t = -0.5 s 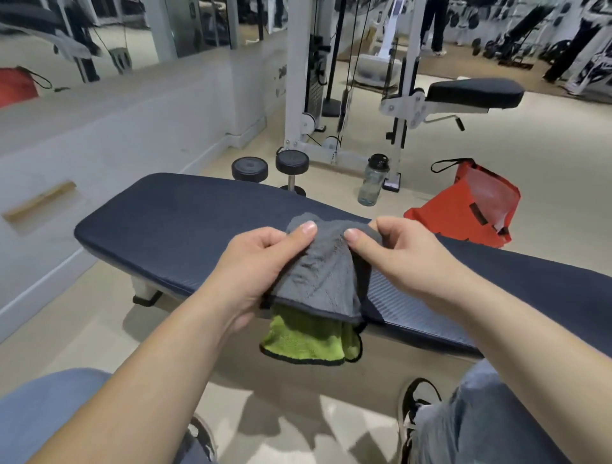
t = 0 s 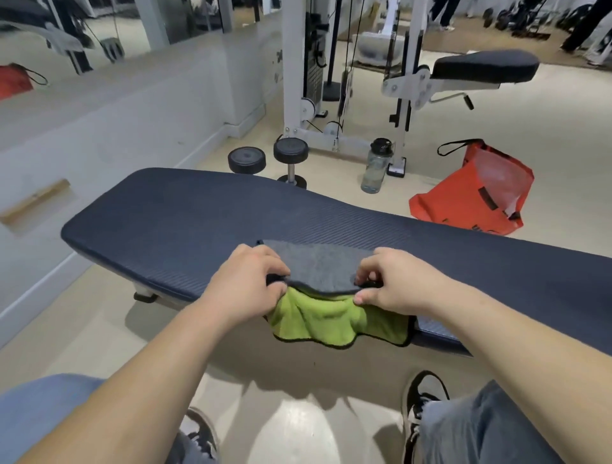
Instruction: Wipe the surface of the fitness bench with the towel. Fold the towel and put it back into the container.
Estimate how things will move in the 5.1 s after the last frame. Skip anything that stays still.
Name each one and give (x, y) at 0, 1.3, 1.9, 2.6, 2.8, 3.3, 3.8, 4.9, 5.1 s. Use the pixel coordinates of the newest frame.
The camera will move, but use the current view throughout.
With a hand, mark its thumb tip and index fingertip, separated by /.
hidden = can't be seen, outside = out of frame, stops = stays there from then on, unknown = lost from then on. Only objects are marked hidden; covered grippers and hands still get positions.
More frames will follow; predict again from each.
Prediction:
gray and green towel: (327, 290) (340, 278) (330, 281) (361, 176) (368, 203) (349, 233) (342, 256) hidden hidden
left hand: (285, 284)/(291, 273) (271, 213)/(255, 223) (276, 312)/(261, 297) (251, 92)/(272, 104) (265, 88)/(290, 98) (277, 201)/(302, 206) (291, 244)/(264, 251) unknown
right hand: (352, 300)/(359, 288) (394, 221)/(410, 233) (376, 309)/(400, 294) (498, 120)/(515, 101) (506, 102)/(511, 79) (432, 207)/(423, 202) (402, 239)/(411, 244) unknown

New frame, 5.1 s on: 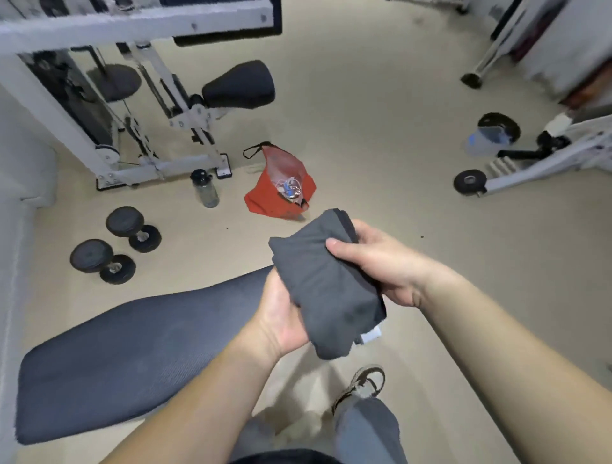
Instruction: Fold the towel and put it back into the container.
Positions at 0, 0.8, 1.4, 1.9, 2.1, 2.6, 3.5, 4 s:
gray and green towel: (327, 282) outside outside outside (599, 24) (581, 2) (550, 66) (501, 119)
left hand: (318, 242)/(345, 249) outside outside (611, 31)/outside (589, 18)/(591, 21) (566, 1)/(561, 13) (535, 55)/(533, 60) (494, 110)/(494, 114)
right hand: (327, 243)/(324, 235) outside outside outside/(607, 46) (611, 23)/(607, 19) outside (557, 64)/(558, 67) (506, 117)/(507, 118)

